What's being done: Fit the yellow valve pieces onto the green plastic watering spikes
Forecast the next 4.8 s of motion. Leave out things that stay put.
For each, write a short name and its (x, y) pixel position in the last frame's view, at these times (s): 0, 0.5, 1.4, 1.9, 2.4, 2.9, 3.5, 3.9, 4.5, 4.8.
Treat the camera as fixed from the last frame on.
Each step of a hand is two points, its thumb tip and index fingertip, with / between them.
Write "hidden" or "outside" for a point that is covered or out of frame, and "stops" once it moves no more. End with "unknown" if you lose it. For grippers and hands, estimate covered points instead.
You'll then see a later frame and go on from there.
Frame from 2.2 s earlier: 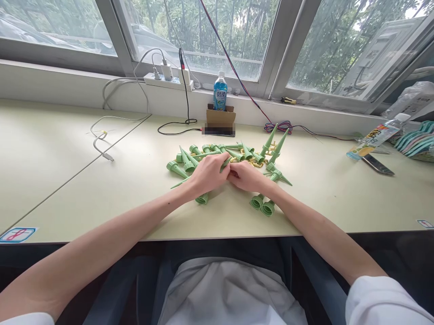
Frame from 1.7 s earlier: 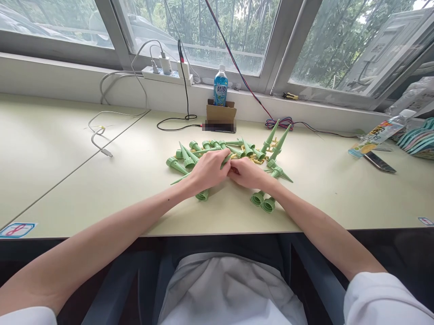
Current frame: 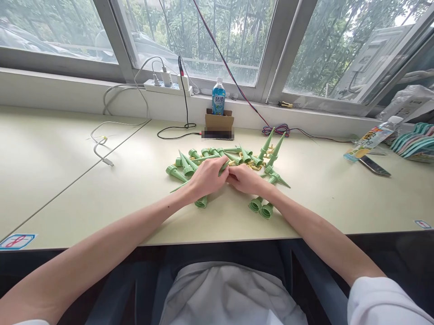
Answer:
green plastic watering spike: (223, 168) (221, 167) (216, 158) stops
left hand: (227, 168)/(224, 173) (227, 166)/(223, 172) (226, 155)/(222, 164) (225, 153)/(220, 163) stops
right hand: (226, 178)/(231, 183) (225, 175)/(228, 183) (224, 166)/(230, 171) (225, 165)/(232, 175) (226, 164)/(227, 168) (224, 165)/(226, 167) (225, 165)/(226, 166) (226, 163)/(229, 171) stops

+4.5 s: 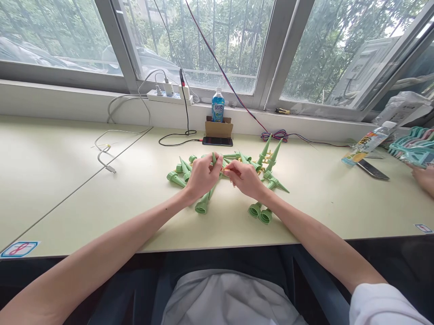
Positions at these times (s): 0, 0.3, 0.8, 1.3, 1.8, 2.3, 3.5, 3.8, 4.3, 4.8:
green plastic watering spike: (214, 162) (214, 162) (215, 162) (215, 162) (219, 166) (224, 170) stops
left hand: (224, 158)/(219, 169) (225, 157)/(220, 169) (225, 159)/(220, 170) (225, 160)/(219, 170) (228, 164)/(224, 173) (231, 169)/(228, 177) (231, 169)/(224, 177) stops
right hand: (226, 171)/(228, 175) (225, 170)/(230, 176) (224, 171)/(227, 175) (224, 173)/(230, 179) (222, 175)/(229, 181) (224, 178)/(231, 181) stops

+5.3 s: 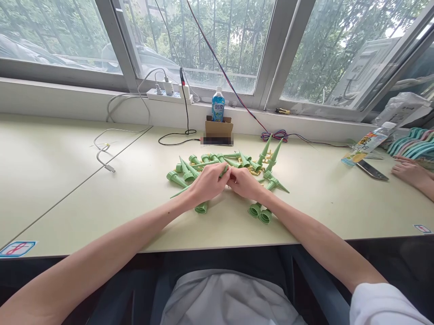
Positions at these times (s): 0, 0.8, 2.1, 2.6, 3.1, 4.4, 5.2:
green plastic watering spike: (224, 172) (232, 163) (241, 155) (239, 157) (236, 156) (238, 151) (238, 151)
left hand: (230, 170)/(224, 179) (224, 179)/(223, 185) (228, 184)/(225, 191) (227, 184)/(225, 190) (228, 184)/(224, 191) (223, 184)/(220, 184) (221, 181)/(224, 183)
right hand: (226, 179)/(229, 182) (228, 168)/(232, 169) (240, 155)/(240, 156) (240, 155)/(241, 163) (239, 156)/(237, 159) (240, 157)/(238, 158) (229, 167)/(227, 171)

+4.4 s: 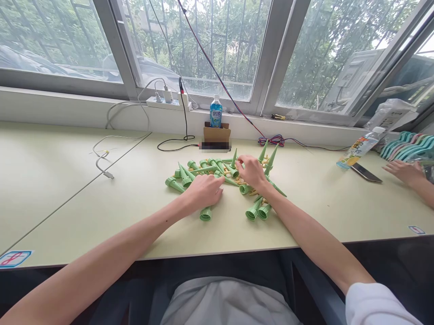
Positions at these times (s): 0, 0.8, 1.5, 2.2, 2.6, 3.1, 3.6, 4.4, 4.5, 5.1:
green plastic watering spike: hidden hidden (221, 168) (220, 160) (218, 158) (215, 158) (212, 157) stops
left hand: (221, 189)/(219, 189) (220, 186)/(223, 188) (225, 170)/(229, 173) (228, 167)/(222, 170) (226, 162)/(221, 166) (228, 164)/(221, 172) (225, 161)/(220, 167) (223, 164)/(220, 166) stops
right hand: (238, 162)/(237, 163) (228, 172)/(226, 175) (227, 171)/(221, 166) (222, 175)/(221, 170) (222, 175)/(222, 165) (226, 172)/(224, 164) (232, 165)/(230, 166) (240, 174)/(236, 174) (240, 175)/(237, 174) (241, 167)/(237, 167)

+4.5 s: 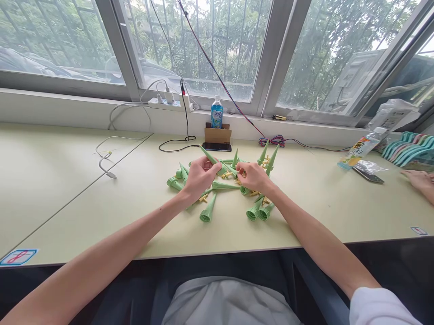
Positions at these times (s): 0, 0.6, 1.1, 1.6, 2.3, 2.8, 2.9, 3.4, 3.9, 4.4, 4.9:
green plastic watering spike: (212, 159) (212, 159) (213, 159) (214, 160) (215, 162) (217, 162) (217, 162) (218, 164) (218, 164) (219, 165) (221, 167)
yellow valve piece: hidden hidden hidden (241, 171) (234, 164) (227, 167) stops
left hand: (224, 164)/(221, 166) (224, 165)/(222, 166) (224, 165)/(222, 167) (225, 166)/(223, 169) (227, 168)/(225, 170) (228, 169)/(227, 172) (229, 169)/(226, 172) (230, 170)/(229, 173) (227, 170)/(226, 173) (229, 172)/(227, 173) (228, 174)/(226, 177)
right hand: (241, 175)/(238, 174) (242, 167)/(237, 168) (243, 173)/(239, 171) (246, 177)/(240, 174) (238, 167)/(233, 168) (231, 168)/(229, 171) stops

